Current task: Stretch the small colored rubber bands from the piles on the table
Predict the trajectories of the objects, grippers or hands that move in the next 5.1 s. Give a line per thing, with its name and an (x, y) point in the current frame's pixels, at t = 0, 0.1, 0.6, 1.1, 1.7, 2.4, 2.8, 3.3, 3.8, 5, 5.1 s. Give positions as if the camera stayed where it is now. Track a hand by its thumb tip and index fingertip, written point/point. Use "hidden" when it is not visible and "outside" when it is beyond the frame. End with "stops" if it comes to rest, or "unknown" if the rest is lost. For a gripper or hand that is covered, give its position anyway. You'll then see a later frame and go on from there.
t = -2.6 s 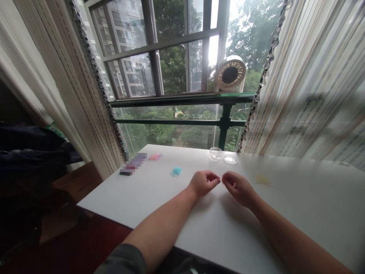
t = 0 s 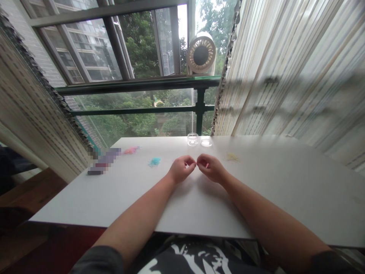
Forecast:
small pink rubber band: (196, 164) (199, 161) (209, 158) (209, 157) hidden hidden hidden hidden hidden hidden hidden
left hand: (196, 165)/(196, 165) (195, 163)/(196, 163) (190, 159)/(191, 158) (190, 158)/(191, 158) (191, 159)/(191, 159) (191, 159)/(192, 159) (191, 159)/(192, 159) (189, 158)/(191, 158) (129, 157)/(131, 149) (139, 156)/(143, 151) (147, 156)/(152, 150)
right hand: (201, 166)/(199, 166) (203, 163)/(201, 164) (212, 159)/(210, 160) (214, 157)/(208, 159) (214, 159)/(206, 159) (212, 158)/(206, 148) (210, 157)/(204, 154) (209, 155)/(205, 157) (190, 180)/(198, 183) stops

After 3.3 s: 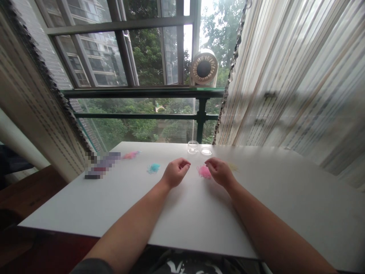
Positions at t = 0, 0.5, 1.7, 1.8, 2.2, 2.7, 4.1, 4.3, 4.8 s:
left hand: (190, 167)/(191, 166) (129, 162)/(131, 155) (139, 162)/(143, 157) (147, 162)/(153, 156) (180, 177)/(190, 173) (184, 181)/(193, 180) (192, 176)/(192, 177) stops
right hand: (209, 165)/(206, 166) (190, 190)/(197, 194) (191, 190)/(196, 194) (191, 189)/(196, 192) (195, 178)/(192, 174) (194, 178)/(192, 180) (194, 178)/(195, 180) stops

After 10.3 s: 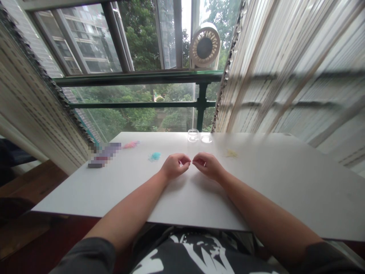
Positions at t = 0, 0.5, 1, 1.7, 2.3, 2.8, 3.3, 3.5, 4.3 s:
small purple rubber band: (192, 162) (192, 162) (192, 161) (192, 161) (192, 160) (192, 162) (192, 163) (192, 163) (177, 156)
left hand: (189, 164)/(191, 164) (191, 164)/(191, 163) (190, 163)/(191, 161) (190, 162)/(191, 162) (190, 163)/(191, 161) (189, 163)/(190, 163) (189, 164)/(190, 163) (188, 163)/(190, 163) (176, 157)/(177, 157)

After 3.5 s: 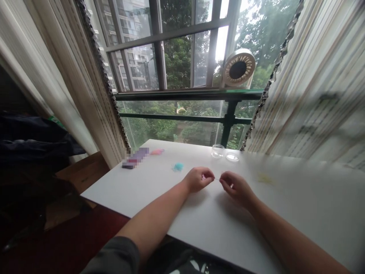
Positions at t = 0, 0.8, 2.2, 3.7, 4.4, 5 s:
small purple rubber band: (217, 180) (201, 169) hidden hidden hidden hidden
left hand: (213, 179)/(215, 179) (199, 170)/(201, 170) (214, 188)/(209, 166) (181, 158)/(182, 157) (168, 157)/(161, 154) (167, 157)/(159, 154)
right hand: (221, 182)/(222, 184) (223, 181)/(224, 183) (222, 182)/(223, 184) (218, 190)/(220, 193) stops

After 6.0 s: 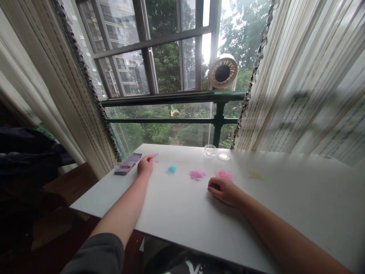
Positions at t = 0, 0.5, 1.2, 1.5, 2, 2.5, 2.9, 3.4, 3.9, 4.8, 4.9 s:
small pale pink rubber band: hidden hidden hidden hidden (157, 159) (193, 171) (204, 183) (205, 184) (210, 184) (211, 181) (212, 179)
left hand: (152, 160)/(153, 158) (153, 161)/(153, 158) (155, 162)/(157, 162) (155, 162)/(155, 159) (158, 161)/(157, 159) (191, 173)/(193, 171) (203, 184)/(206, 184) (199, 181)/(203, 181) (159, 164)/(158, 164) (192, 166)/(194, 160) (207, 177)/(209, 169)
right hand: (210, 190)/(211, 192) (210, 190)/(211, 192) (210, 189)/(211, 192) (210, 190)/(211, 192) (210, 190)/(211, 192) (208, 185)/(208, 183) (206, 186)/(208, 188) (208, 187)/(209, 192) (211, 185)/(213, 190) (212, 182)/(213, 186) (213, 180)/(215, 185)

